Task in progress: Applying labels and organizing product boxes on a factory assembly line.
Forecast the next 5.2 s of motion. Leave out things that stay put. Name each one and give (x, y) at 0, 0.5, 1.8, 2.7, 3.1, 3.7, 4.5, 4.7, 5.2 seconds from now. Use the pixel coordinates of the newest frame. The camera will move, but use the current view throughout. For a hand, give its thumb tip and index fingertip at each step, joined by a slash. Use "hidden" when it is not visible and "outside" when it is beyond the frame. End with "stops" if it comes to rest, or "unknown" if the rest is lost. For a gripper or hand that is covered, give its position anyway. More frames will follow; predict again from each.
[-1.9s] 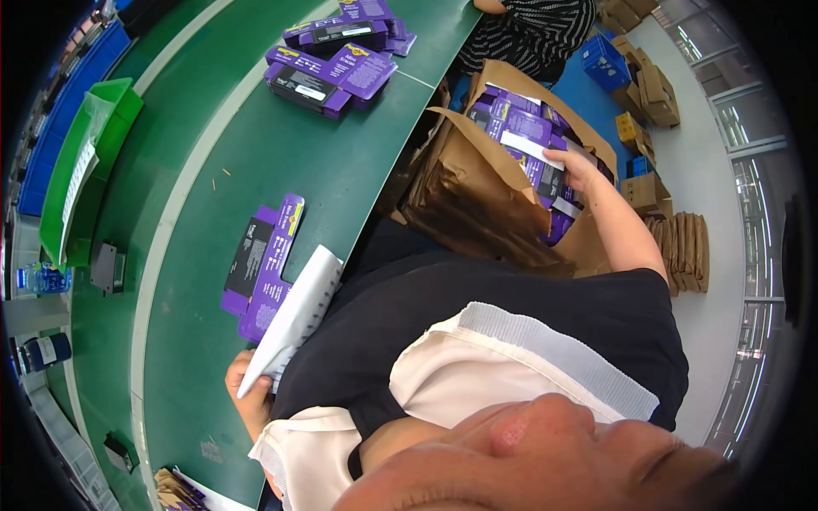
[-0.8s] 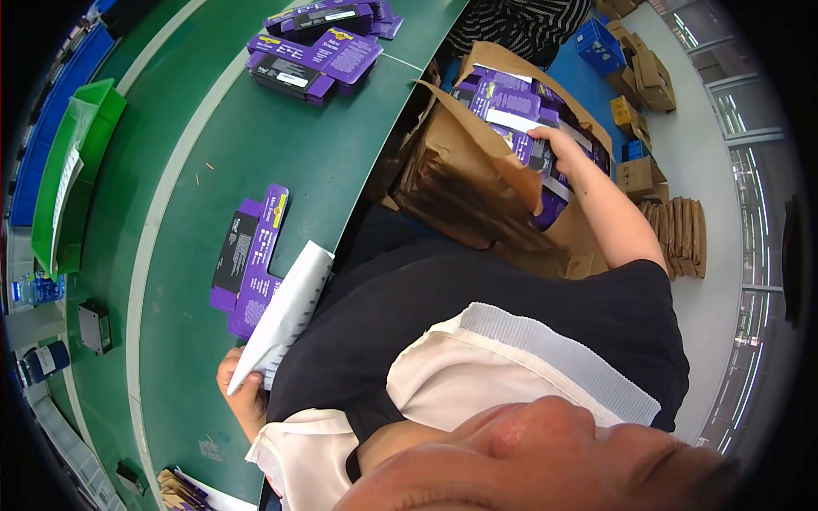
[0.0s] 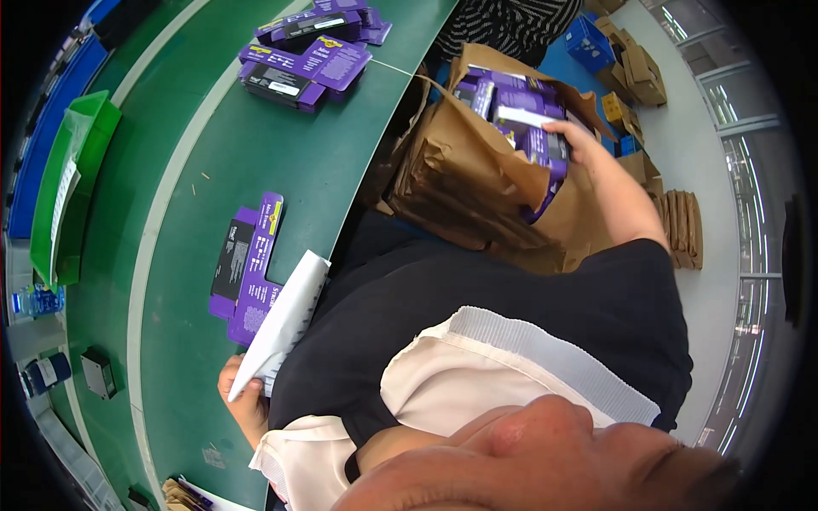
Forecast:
bundle of flat purple cartons: (532, 133) (541, 134) (241, 108) (207, 196) (212, 197) (207, 201) (201, 203) (187, 209) (186, 206)
white paper band: (524, 118) (535, 118) (185, 134) (167, 188) (173, 184) (166, 188) (164, 209) (147, 287) (147, 287)
left hand: (259, 381)/(250, 374) (262, 374)/(255, 368) (188, 377)/(184, 334) (172, 201)/(163, 199) (175, 201)/(168, 197) (169, 201)/(165, 204) (151, 202)/(151, 197) (194, 232)/(189, 223) (194, 201)/(205, 200)
right hand: (542, 129)/(537, 130) (547, 125)/(541, 127) (271, 67)/(256, 65) (185, 188)/(171, 168) (193, 190)/(182, 175) (181, 191)/(178, 184) (176, 182)/(177, 151) (174, 193)/(172, 153) (176, 183)/(177, 151)

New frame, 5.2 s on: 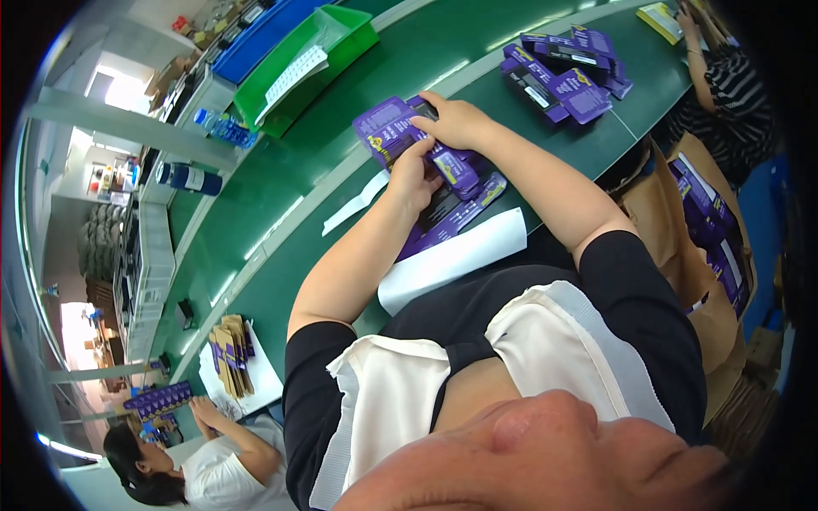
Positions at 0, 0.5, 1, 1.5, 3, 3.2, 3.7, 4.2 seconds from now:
bundle of flat purple cartons: (419, 141) (424, 118) (403, 116) (368, 148) (460, 131) (480, 98) (458, 109) (464, 86)
white paper band: (355, 204) (355, 204) (489, 87) (590, 241) hidden hidden hidden hidden
flat purple carton: (454, 215) (454, 215) (454, 215) (454, 215) (454, 215) (446, 213) (466, 202) (443, 213)
left hand: (429, 140)/(436, 146) (444, 126)/(450, 128) (402, 141)/(415, 131) (359, 179)/(373, 157) (451, 213)/(435, 162) (432, 226)/(407, 191) (459, 232)/(436, 188) (417, 227)/(423, 206)
right hand: (421, 119)/(428, 96) (448, 97)/(456, 82) (508, 93)/(517, 64) (568, 244)/(570, 230) (491, 117)/(466, 104) (501, 82)/(476, 76) (478, 81)/(448, 73) (472, 68)/(449, 57)

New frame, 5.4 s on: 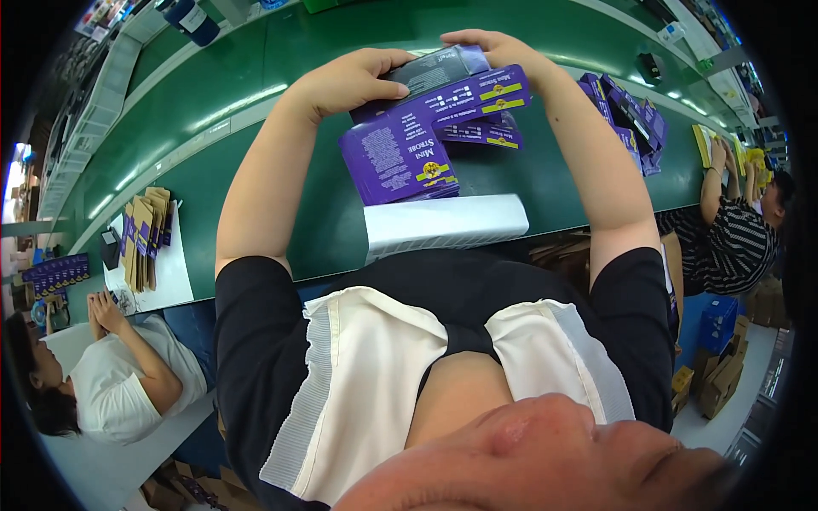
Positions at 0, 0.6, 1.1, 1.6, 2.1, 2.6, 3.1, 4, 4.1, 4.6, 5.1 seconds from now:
stack of labeled purple cartons: (636, 118) (636, 118) (636, 118) (636, 118) (635, 118) (633, 119) (647, 130) (634, 127) stops
left hand: (398, 92)/(418, 70) (401, 99)/(424, 81) (410, 103)/(422, 75) (426, 112)/(419, 76) (419, 128)/(415, 85) unknown
right hand: (462, 73)/(442, 45) (489, 142)/(470, 96) (514, 125)/(503, 72) (651, 151)/(653, 141) (636, 107)/(637, 85) (612, 125)/(613, 81) (634, 116)/(645, 88) (609, 115)/(628, 94) (619, 104)/(638, 93) (667, 145)/(661, 150) (661, 148)/(654, 152)

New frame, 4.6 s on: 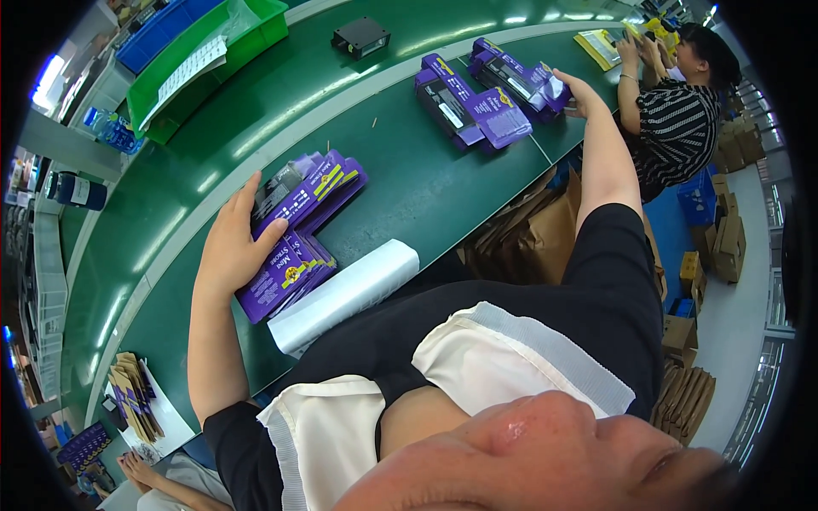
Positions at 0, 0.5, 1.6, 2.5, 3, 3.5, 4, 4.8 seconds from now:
stack of labeled purple cartons: (516, 79) (514, 80) (504, 80) (485, 67) (459, 96) stops
right hand: (553, 73)/(551, 81) (549, 80)/(545, 87) (481, 82)/(490, 46) (470, 63)/(472, 31) (441, 91)/(454, 55) (435, 98)/(445, 53) (436, 102)/(437, 51) (445, 107)/(442, 54)

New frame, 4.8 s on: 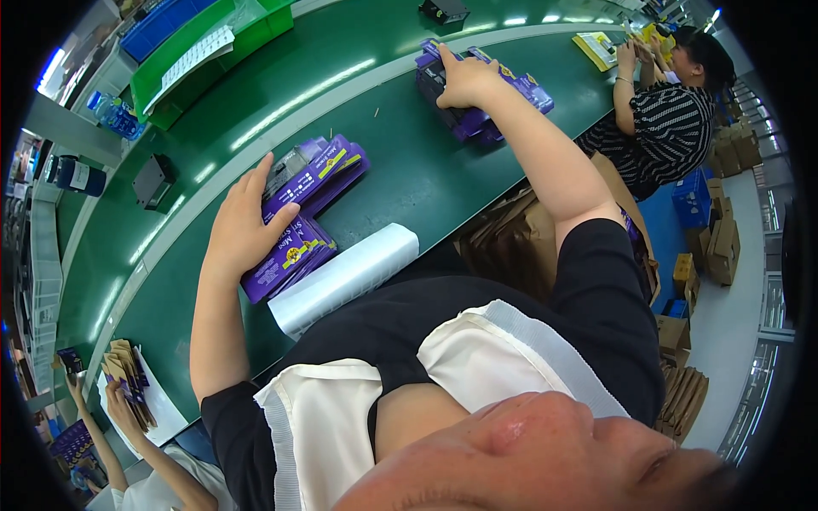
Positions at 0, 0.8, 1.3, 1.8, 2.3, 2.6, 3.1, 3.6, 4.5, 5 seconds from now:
small stack of labeled purple cartons: (529, 92) (529, 92) (493, 67) (509, 75) (528, 84) (546, 79) (492, 62) (464, 82) (470, 81) (479, 83)
right hand: (445, 100)/(444, 49) (437, 79)/(462, 36) (476, 70)/(484, 58) (497, 80)/(499, 63) (514, 80)/(515, 71) (531, 74)/(535, 61) (460, 49)/(472, 38) (428, 72)/(446, 54) (450, 32)/(483, 22) (512, 58)/(514, 67)

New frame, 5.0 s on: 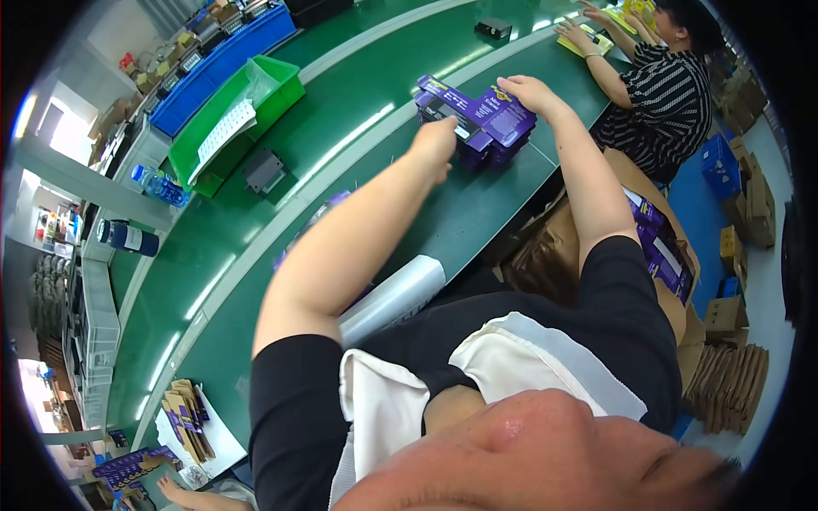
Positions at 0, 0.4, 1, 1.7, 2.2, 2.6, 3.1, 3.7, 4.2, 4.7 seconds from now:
small stack of labeled purple cartons: (476, 112) (477, 113) (478, 107) (478, 106) (480, 107) (480, 114) (482, 109) (488, 100) stops
left hand: (458, 119)/(449, 133) (463, 120)/(465, 135) (469, 117)/(467, 132) (466, 113)/(468, 130) (437, 105)/(463, 112) (436, 102)/(454, 118) (438, 100)/(459, 111) (461, 107)/(472, 114) (474, 107)/(485, 110) (475, 111)/(482, 114)
right hand: (499, 80)/(506, 87) (490, 93)/(494, 108) (494, 94)/(498, 105) (491, 81)/(503, 72) (487, 139)/(475, 143) (459, 163)/(446, 155) (474, 153)/(461, 145) (482, 147)/(477, 139) (484, 143)/(479, 134) (485, 154)/(470, 152)

